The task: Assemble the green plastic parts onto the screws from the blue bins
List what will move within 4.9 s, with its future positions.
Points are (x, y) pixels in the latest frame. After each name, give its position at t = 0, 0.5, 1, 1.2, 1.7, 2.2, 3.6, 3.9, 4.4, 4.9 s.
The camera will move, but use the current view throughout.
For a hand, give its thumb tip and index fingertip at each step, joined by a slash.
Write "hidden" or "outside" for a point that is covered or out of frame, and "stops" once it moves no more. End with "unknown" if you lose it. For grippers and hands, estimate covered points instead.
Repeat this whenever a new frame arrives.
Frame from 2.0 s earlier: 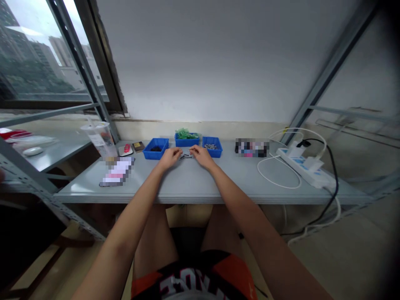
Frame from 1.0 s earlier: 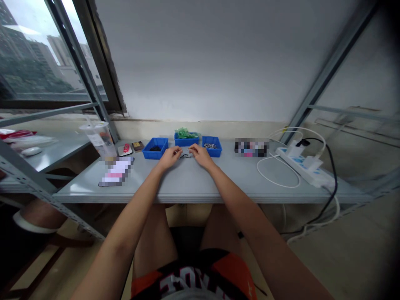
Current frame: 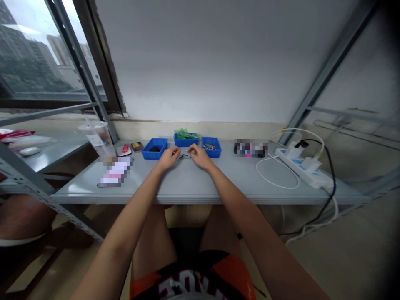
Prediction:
silver screw: (188, 150) (202, 140) hidden hidden hidden hidden hidden hidden hidden hidden
left hand: (181, 151)/(181, 154) (181, 156)/(181, 154) (179, 158)/(179, 159) (179, 157)/(178, 159) (178, 153)/(179, 154) (185, 151)/(186, 154) (187, 159)/(188, 160) (187, 160)/(189, 160) (188, 162)/(188, 163) (186, 159)/(187, 160)
right hand: (191, 153)/(188, 152) (200, 144)/(200, 139) (190, 159)/(188, 157) (189, 160)/(187, 159) (189, 156)/(188, 154) (192, 152)/(192, 156) (191, 163)/(192, 167) (190, 166)/(191, 168) (192, 163)/(190, 164) (195, 159)/(193, 161)

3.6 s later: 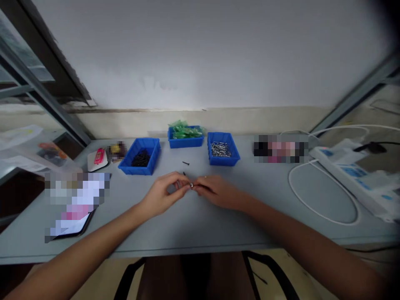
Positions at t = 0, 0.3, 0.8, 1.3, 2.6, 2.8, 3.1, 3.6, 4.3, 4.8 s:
silver screw: (191, 186) (193, 189) (194, 187) (192, 180) (209, 155) (220, 148) (217, 151) hidden hidden hidden
black screw: (184, 173) (184, 173) (184, 173) hidden (186, 178) (186, 176) (187, 177) (189, 179) (193, 182) (195, 180)
left hand: (189, 187)/(191, 186) (190, 189)/(193, 186) (191, 190)/(191, 187) (187, 184)/(188, 182) (185, 185)/(188, 178) (184, 186)/(189, 180) (186, 188)/(190, 180) (182, 182)/(185, 181) (191, 189)/(191, 187) (191, 188)/(193, 184)
right hand: (195, 189)/(197, 195) (194, 194)/(195, 195) (197, 190)/(194, 187) (202, 181)/(198, 181) (219, 158)/(216, 160) (226, 151)/(224, 153) (223, 154)/(221, 155) (217, 159)/(211, 155) (198, 186)/(198, 187) (201, 184)/(200, 185)

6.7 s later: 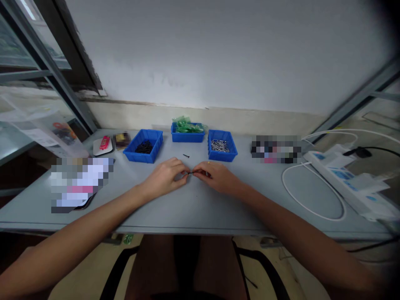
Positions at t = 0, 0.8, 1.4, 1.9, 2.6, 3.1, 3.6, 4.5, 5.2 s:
black screw: (191, 172) (192, 169) hidden hidden hidden hidden (196, 164) (193, 170) (197, 171)
left hand: (187, 177)/(189, 174) (187, 173)/(191, 168) (179, 170)/(181, 168) (178, 171)/(179, 172) (175, 174)/(179, 174) (174, 175)/(179, 176) (189, 166)/(193, 163) (190, 171)/(193, 170) (195, 173)/(199, 170)
right hand: (195, 175)/(193, 174) (197, 172)/(195, 171) (223, 145)/(223, 140) (215, 151)/(211, 149) (216, 137)/(217, 138) (170, 151)/(169, 151) (195, 170)/(191, 166) (197, 171)/(196, 176) (198, 174)/(197, 177)

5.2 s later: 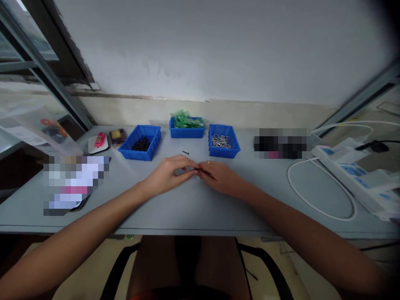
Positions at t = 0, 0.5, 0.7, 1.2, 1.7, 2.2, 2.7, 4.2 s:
right hand: (197, 172)/(197, 175) (195, 173)/(195, 175) (195, 173)/(195, 176) (197, 169)/(195, 172) (198, 167)/(196, 168) (198, 168)/(196, 171) (196, 169)/(195, 170) (200, 167)/(198, 167)

